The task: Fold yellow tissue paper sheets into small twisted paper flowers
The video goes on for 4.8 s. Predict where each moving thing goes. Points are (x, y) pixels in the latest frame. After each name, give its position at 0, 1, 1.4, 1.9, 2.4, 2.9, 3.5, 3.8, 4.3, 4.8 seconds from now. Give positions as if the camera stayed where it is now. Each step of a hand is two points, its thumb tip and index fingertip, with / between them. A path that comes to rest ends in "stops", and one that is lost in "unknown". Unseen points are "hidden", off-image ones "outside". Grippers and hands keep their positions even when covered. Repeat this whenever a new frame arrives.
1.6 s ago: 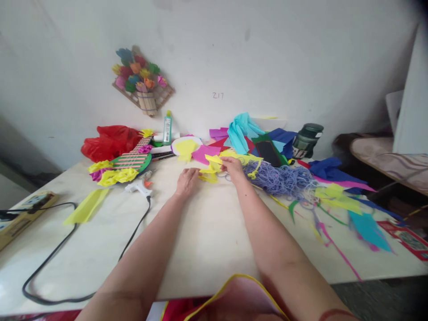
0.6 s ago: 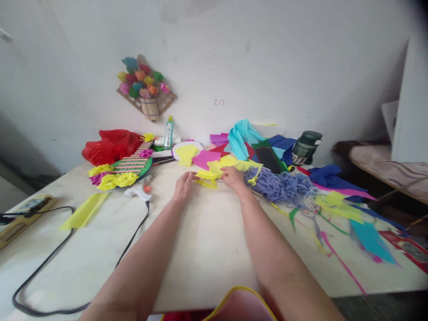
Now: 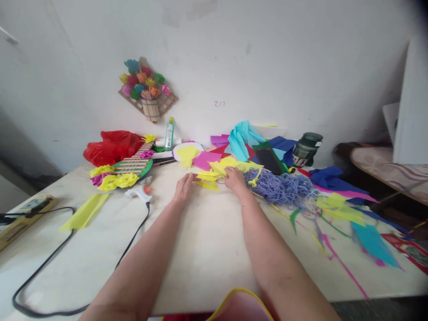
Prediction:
yellow tissue paper sheet: (209, 179) (207, 175) (201, 177) (199, 181) (200, 181) (201, 184) (199, 193) stops
left hand: (192, 174)/(197, 176) (188, 172)/(192, 172) (189, 171)/(193, 172) (186, 171)/(186, 174) (184, 170)/(185, 176) (185, 174)/(183, 179) (194, 184)/(192, 186) (194, 184)/(192, 187) (196, 184)/(194, 186) (197, 187)/(194, 187)
right hand: (227, 176)/(223, 171) (216, 166)/(215, 162) (213, 168)/(211, 162) (207, 176)/(203, 165) (206, 175)/(206, 173) (207, 177)/(209, 176) (205, 185)/(208, 184) (204, 186)/(209, 185) (206, 183)/(211, 183) (205, 183)/(208, 182)

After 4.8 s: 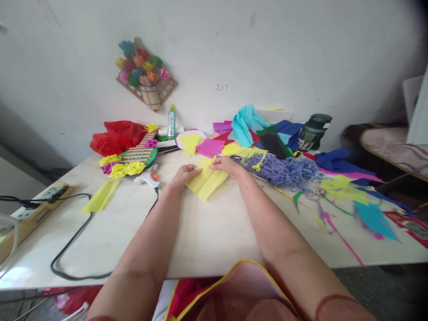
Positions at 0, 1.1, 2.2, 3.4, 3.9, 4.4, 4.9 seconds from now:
right hand: (209, 169)/(212, 168) (212, 166)/(209, 162) (209, 167)/(207, 162) (207, 168)/(206, 165) (208, 160)/(209, 167) (208, 166)/(212, 168) (206, 167)/(210, 170)

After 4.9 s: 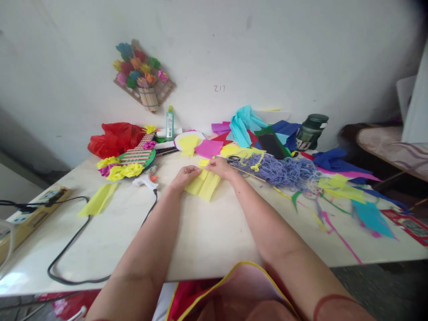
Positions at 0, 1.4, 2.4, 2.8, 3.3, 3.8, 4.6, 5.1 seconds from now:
yellow tissue paper sheet: (203, 182) (205, 181) (204, 185) (204, 179) (205, 171) stops
left hand: (201, 172)/(201, 173) (202, 172)/(198, 176) (205, 178)/(201, 179) (204, 173)/(201, 175) (200, 167)/(200, 168) (201, 167)/(199, 170) (198, 163)/(197, 169) (197, 163)/(197, 168)
right hand: (205, 168)/(209, 171) (205, 166)/(206, 168) (203, 170)/(204, 172) (205, 159)/(205, 162) (202, 165)/(200, 166) (202, 170)/(202, 167) (201, 169)/(201, 167) (206, 162)/(202, 164)

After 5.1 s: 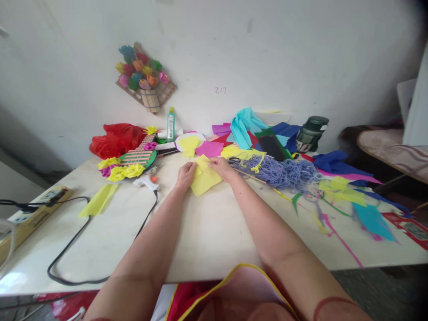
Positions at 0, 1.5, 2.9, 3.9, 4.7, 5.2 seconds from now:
right hand: (206, 164)/(203, 165) (209, 170)/(200, 169) (204, 167)/(207, 172) (204, 168)/(208, 172) (207, 165)/(207, 168) (209, 159)/(208, 162)

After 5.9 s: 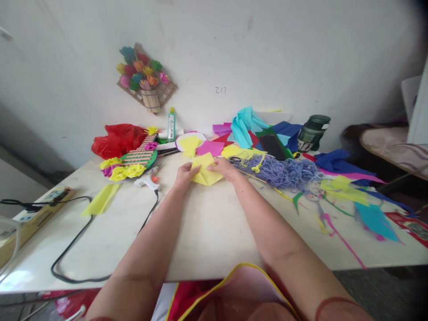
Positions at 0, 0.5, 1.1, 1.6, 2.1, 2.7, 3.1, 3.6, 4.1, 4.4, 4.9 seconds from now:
right hand: (205, 169)/(205, 166) (205, 164)/(204, 165) (207, 164)/(206, 166) (206, 165)/(204, 164) (209, 168)/(202, 165) (210, 169)/(201, 168) (209, 169)/(201, 169) (205, 166)/(203, 165) (208, 158)/(206, 166) (204, 166)/(208, 170) (204, 167)/(208, 171)

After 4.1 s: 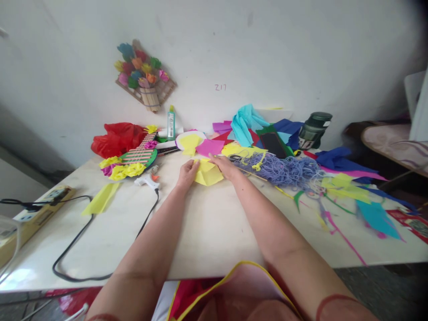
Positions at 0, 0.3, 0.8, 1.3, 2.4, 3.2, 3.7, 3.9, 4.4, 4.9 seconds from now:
yellow tissue paper sheet: (208, 173) (209, 175) (209, 176) (207, 177) (195, 164) (203, 166) (205, 168) (205, 170) stops
left hand: (200, 163)/(200, 167) (201, 163)/(201, 167) (201, 163)/(201, 167) (200, 162)/(200, 166) (181, 158)/(182, 165) (196, 163)/(195, 166) (198, 166)/(196, 168) stops
right hand: (208, 157)/(207, 164) (204, 165)/(208, 169) (204, 166)/(209, 169) (204, 168)/(209, 171) (198, 170)/(200, 172) (208, 165)/(211, 165) (210, 164)/(214, 165) (210, 165)/(214, 166) (212, 165)/(212, 165) (213, 164)/(209, 162)

